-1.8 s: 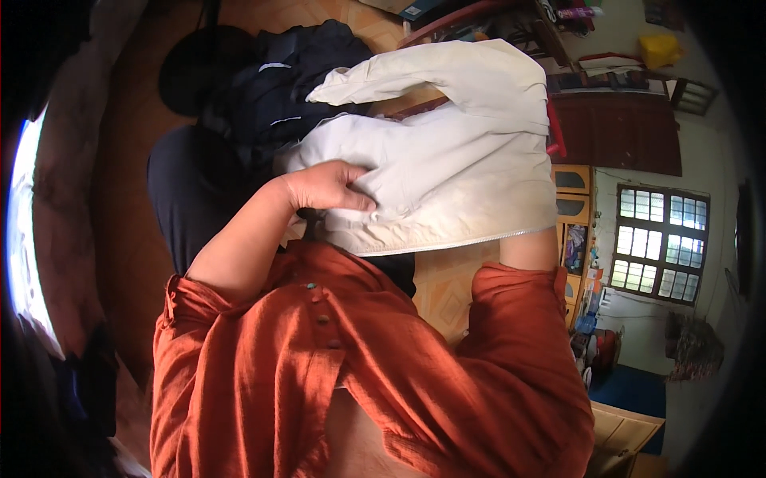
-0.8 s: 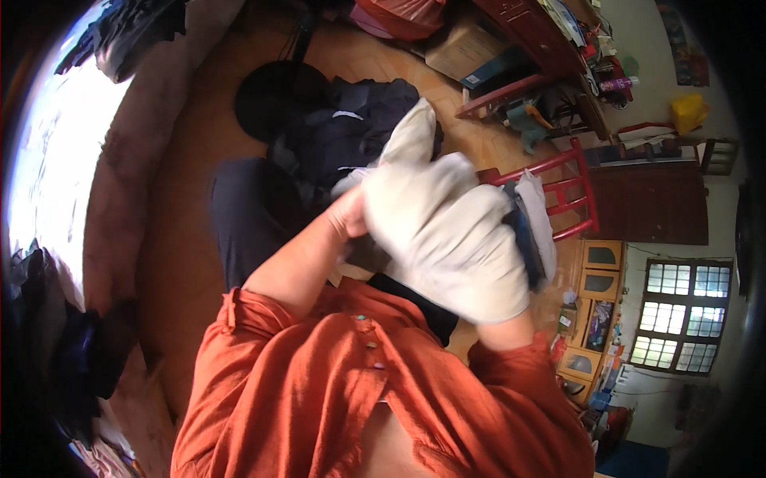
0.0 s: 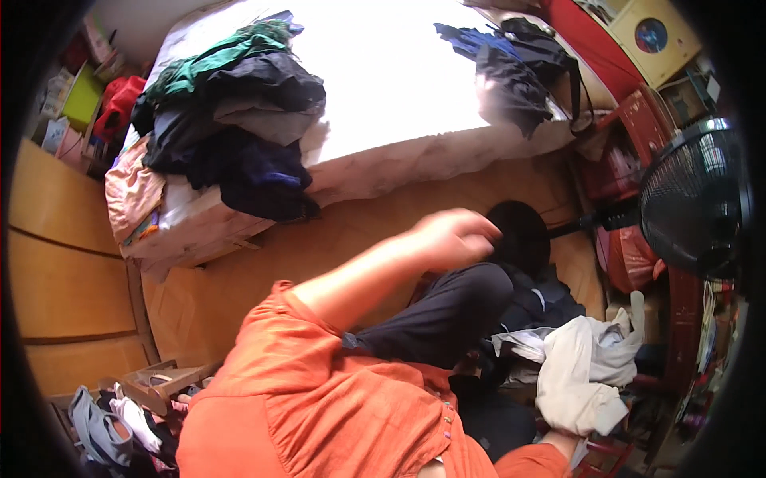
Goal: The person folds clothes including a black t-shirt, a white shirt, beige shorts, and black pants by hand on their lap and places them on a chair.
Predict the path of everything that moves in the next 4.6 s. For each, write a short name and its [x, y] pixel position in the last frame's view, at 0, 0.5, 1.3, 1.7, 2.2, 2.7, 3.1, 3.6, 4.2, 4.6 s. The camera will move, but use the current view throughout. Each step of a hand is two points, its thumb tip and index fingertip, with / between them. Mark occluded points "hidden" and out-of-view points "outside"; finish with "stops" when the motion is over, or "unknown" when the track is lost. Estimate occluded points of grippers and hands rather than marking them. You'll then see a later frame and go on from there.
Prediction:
light beige garment: [580, 364] [561, 324] stops
black camouflage pants: [278, 81] [284, 76] [336, 98] [349, 89] [493, 314] [502, 313] [519, 347] [536, 378] [536, 341] [531, 375]
left hand: [485, 248]/[492, 234] [255, 57]/[258, 67] [340, 125]/[344, 134] [369, 117]/[358, 106] [461, 359]/[474, 338] [460, 364]/[487, 334] [449, 342]/[476, 315] [492, 321]/[518, 305] [396, 180]/[408, 182] [383, 189]/[395, 194]
right hand: [583, 373]/[589, 368] [522, 365]/[524, 362] [510, 347]/[511, 346] [520, 320]/[516, 311] [511, 346]/[504, 330] [509, 342]/[506, 327] [559, 397]/[567, 387] [568, 436]/[585, 421] [635, 437]/[635, 434] [619, 455]/[616, 452]

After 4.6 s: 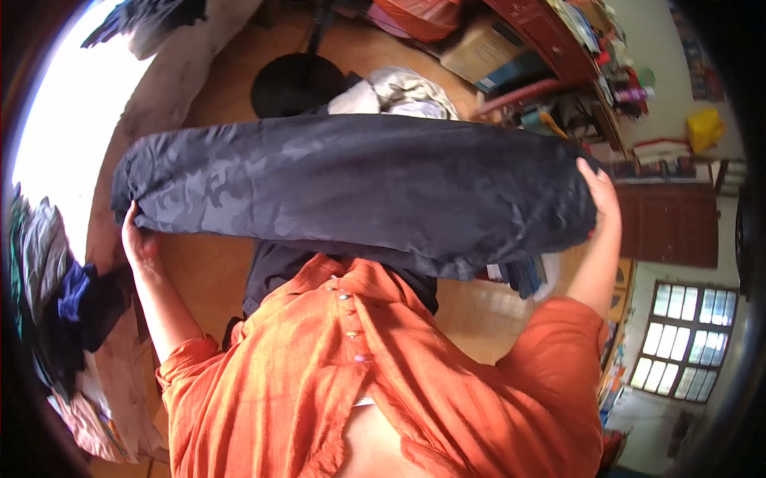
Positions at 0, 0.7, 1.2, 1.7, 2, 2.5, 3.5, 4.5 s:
black camouflage pants: [371, 185] [411, 210] [401, 207] [377, 237] [381, 247] [442, 340] [345, 223] [438, 215]
left hand: [138, 200]/[150, 189] [236, 174]/[238, 157] [227, 180]/[234, 179] [172, 307]/[174, 296] [180, 335]/[172, 327] [143, 458]/[137, 445] [199, 237]/[224, 251] [155, 92]/[173, 80]
right hand: [578, 162]/[572, 161] [547, 180]/[547, 167] [547, 184]/[544, 177] [568, 269]/[562, 266] [566, 283]/[560, 282] [558, 315]/[547, 312] [483, 249]/[461, 257] [549, 227]/[552, 214]

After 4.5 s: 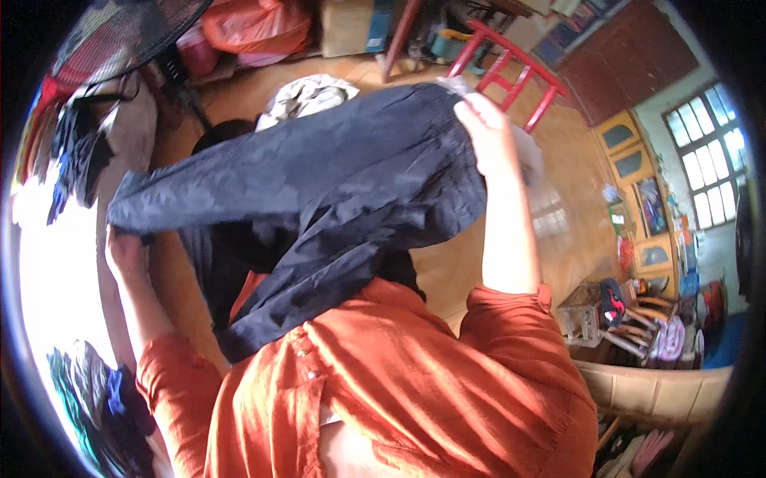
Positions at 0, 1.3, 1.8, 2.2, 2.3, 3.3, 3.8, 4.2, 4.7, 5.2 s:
black camouflage pants: [347, 173] [219, 156] [282, 228] [287, 248] [285, 250] [246, 276] [268, 277] [270, 271] [284, 249] [297, 243]
left hand: [111, 220]/[119, 205] [73, 281]/[71, 282] [162, 359]/[158, 357] [168, 377]/[163, 379] [160, 377]/[155, 379] [171, 374]/[164, 380] [184, 373]/[173, 374] [224, 288]/[219, 273] [243, 222]/[249, 224] [264, 252]/[277, 245]
right hand: [456, 107]/[453, 94] [450, 46]/[450, 39] [464, 179]/[459, 171] [443, 212]/[439, 203] [449, 212]/[445, 201] [306, 294]/[283, 287] [316, 308]/[299, 311] [320, 320]/[304, 322] [322, 324]/[314, 328] [314, 324]/[304, 326]

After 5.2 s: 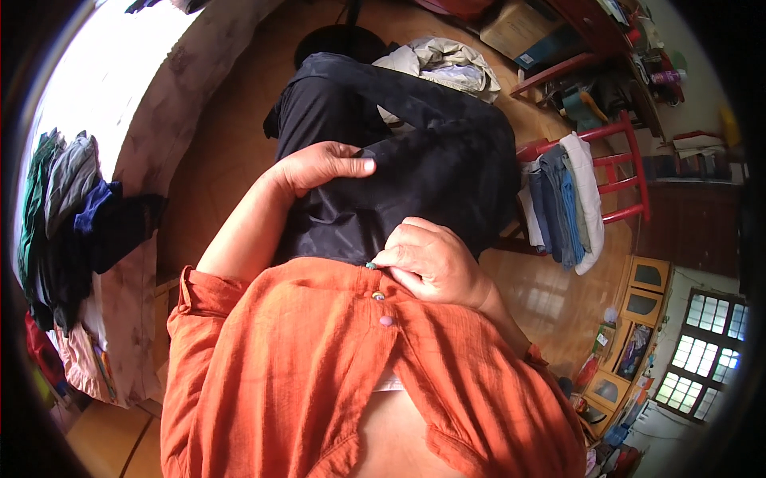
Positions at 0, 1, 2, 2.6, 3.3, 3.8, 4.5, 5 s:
black camouflage pants: [419, 179] [399, 179] [434, 178] [383, 195] [226, 115] [103, 105] [142, 84] [145, 28]
left hand: [371, 165]/[380, 166] [248, 152]/[252, 137] [288, 148]/[285, 147] [364, 232]/[354, 145] unknown
right hand: [392, 264]/[387, 261] [479, 243]/[476, 233] [556, 249]/[555, 257] [418, 186]/[428, 170] outside unknown

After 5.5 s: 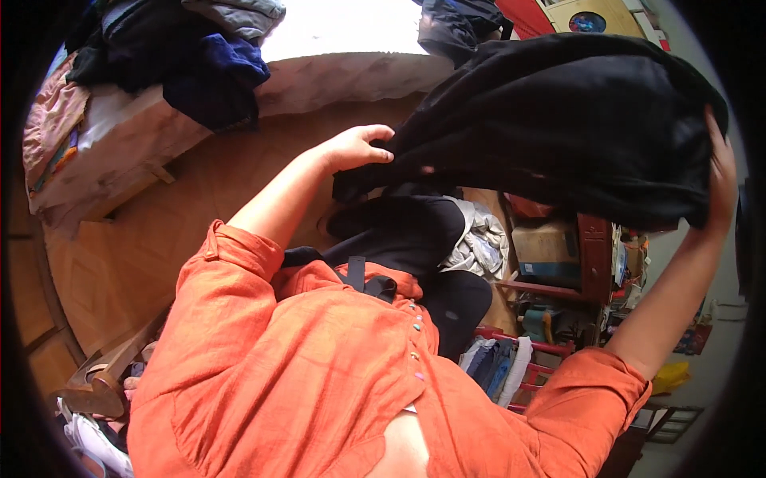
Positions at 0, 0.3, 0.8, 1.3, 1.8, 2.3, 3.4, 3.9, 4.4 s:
black camouflage pants: [545, 125] [537, 205] [446, 251] [451, 237] [450, 237] [454, 240] [447, 243] [453, 245] [445, 237]
left hand: [389, 159]/[398, 143] [417, 139]/[419, 137] [386, 213]/[395, 212] [408, 233]/[409, 228] [402, 228]/[404, 225] [424, 243]/[422, 237] [396, 198]/[401, 193] [422, 182]/[432, 177] [335, 135]/[341, 128]
right hand: [705, 135]/[702, 107] [689, 267]/[682, 255] [489, 305]/[489, 300] [432, 252]/[436, 253] [430, 255]/[432, 250] [436, 258]/[434, 255] [450, 285]/[456, 286] [496, 291]/[499, 288] [509, 316]/[514, 316]

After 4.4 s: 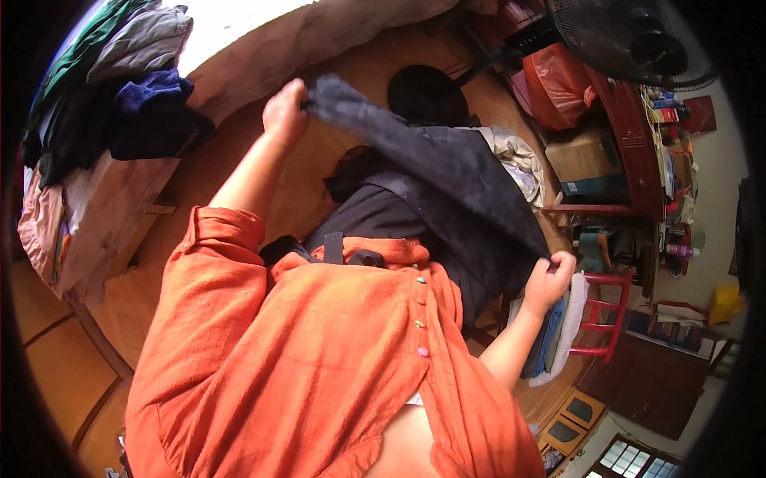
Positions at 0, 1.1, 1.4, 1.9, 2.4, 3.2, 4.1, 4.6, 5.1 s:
black camouflage pants: [449, 179] [390, 139] [376, 109] [440, 186] [404, 126] [374, 76] [402, 154] [396, 195] [436, 209]
left hand: [299, 106]/[302, 96] [245, 74]/[252, 60] [296, 60]/[301, 38] [342, 152]/[352, 164] [277, 77]/[300, 66] [293, 71]/[317, 56] [282, 63]/[298, 61] [220, 74]/[237, 71] [241, 52]/[232, 35]
right hand: [549, 260]/[555, 259] [479, 125]/[478, 117] [419, 35]/[399, 22] [550, 187]/[522, 193] [464, 62]/[452, 65] [385, 14]/[366, 9] [418, 93]/[411, 90] [483, 203]/[492, 186] [325, 209]/[333, 201]

